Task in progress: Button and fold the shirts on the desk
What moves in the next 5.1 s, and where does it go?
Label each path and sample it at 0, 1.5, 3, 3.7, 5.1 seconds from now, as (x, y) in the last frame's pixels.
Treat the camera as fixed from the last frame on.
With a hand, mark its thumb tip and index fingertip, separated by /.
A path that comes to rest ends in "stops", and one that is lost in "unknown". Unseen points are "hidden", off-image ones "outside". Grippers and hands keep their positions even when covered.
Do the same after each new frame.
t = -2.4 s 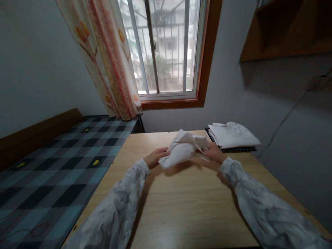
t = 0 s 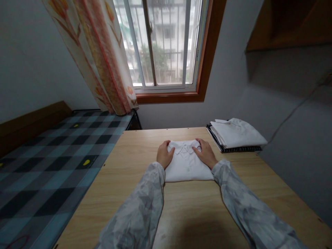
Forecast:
left hand: (173, 148)/(171, 142) (185, 168)/(182, 152) (165, 162)/(164, 160) (166, 166)/(162, 169) (166, 161)/(164, 152)
right hand: (194, 147)/(195, 139) (187, 164)/(185, 148) (206, 160)/(208, 163) (205, 159)/(208, 166) (200, 158)/(201, 149)

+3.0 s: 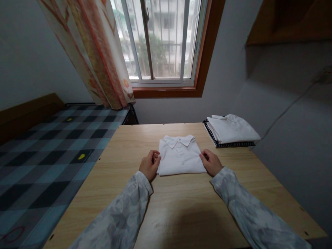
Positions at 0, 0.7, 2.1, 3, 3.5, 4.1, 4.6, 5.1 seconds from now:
white collared shirt: (181, 156) (180, 155) (180, 155) (182, 157) (218, 123) (228, 127) (231, 130) (235, 129)
left hand: (161, 157)/(160, 155) (161, 161)/(157, 163) (161, 156)/(159, 147) (164, 158)/(160, 148) (162, 158)/(160, 148) (161, 158)/(160, 148) (162, 159)/(160, 148) (168, 160)/(166, 150)
right hand: (200, 154)/(202, 158) (200, 154)/(202, 160) (195, 153)/(196, 144) (191, 148)/(191, 146) (226, 111)/(225, 109) (239, 117)/(242, 110) (219, 124)/(221, 119) (195, 158)/(192, 145)

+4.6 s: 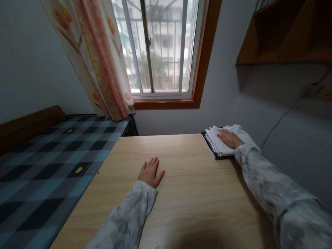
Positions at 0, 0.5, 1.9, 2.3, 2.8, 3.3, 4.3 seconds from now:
white collared shirt: (229, 141) (233, 141) (233, 141) (233, 141) (233, 141) (233, 140) (181, 167)
left hand: (163, 171)/(160, 160) (168, 173)/(167, 162) (182, 177)/(176, 161) (182, 177)/(176, 161) (178, 171)/(174, 158) (176, 171)/(173, 161) (171, 164)/(163, 160)
right hand: (218, 135)/(219, 130) (196, 170)/(192, 157) (186, 173)/(184, 160) (185, 173)/(184, 159) (193, 164)/(193, 150) (224, 152)/(226, 143) (196, 168)/(198, 154)

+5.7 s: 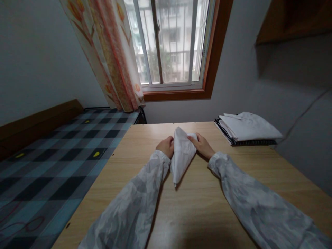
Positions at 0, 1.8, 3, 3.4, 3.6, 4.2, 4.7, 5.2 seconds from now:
white collared shirt: (182, 152) (190, 152) (201, 151) stops
right hand: (189, 137)/(191, 140) (237, 134)/(242, 133) (154, 151)/(155, 154) (155, 151)/(155, 152) (152, 156)/(151, 154) (152, 153)/(153, 154) stops

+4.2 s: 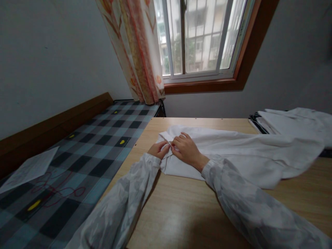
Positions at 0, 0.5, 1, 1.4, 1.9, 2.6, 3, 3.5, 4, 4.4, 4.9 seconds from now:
white collared shirt: (236, 154) (236, 153) (236, 153) (236, 153) (235, 153) (236, 152) (231, 151) (232, 150) (225, 150) (223, 150) (221, 150)
left hand: (170, 146)/(171, 148) (172, 148)/(171, 150) (172, 148)/(170, 151) (172, 150)/(172, 151) (162, 140)/(163, 145) (177, 148)/(174, 149) (193, 148)/(190, 148) (191, 148)/(191, 149) (188, 147)/(187, 148) (189, 148)/(188, 149) (195, 149)/(194, 147)
right hand: (172, 147)/(173, 148) (174, 147)/(174, 148) (173, 147)/(174, 148) (175, 146)/(175, 148) (182, 133)/(181, 135) (189, 150)/(190, 151) (191, 144)/(191, 146) (191, 144)/(191, 147) (204, 142)/(205, 143) (213, 153)/(212, 154) (214, 147)/(213, 149)

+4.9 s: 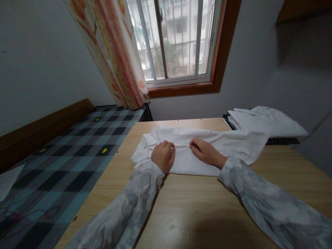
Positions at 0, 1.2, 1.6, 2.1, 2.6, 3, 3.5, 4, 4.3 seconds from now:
white collared shirt: (198, 149) (198, 148) (199, 149) (200, 150) (197, 149) (195, 149) (192, 148) stops
left hand: (175, 151)/(175, 150) (190, 150)/(191, 152) (190, 149)/(192, 151) (190, 151)/(192, 151) (191, 150)/(192, 150) (186, 149)/(184, 151) (183, 148)/(181, 150) (182, 148)/(180, 149) (188, 150)/(188, 148)
right hand: (192, 147)/(191, 149) (192, 146)/(191, 148) (192, 145)/(192, 147) (189, 149)/(191, 149) (192, 143)/(193, 144) (206, 148)/(207, 149) (204, 147)/(205, 146) (203, 147)/(206, 150) (203, 145)/(203, 148)

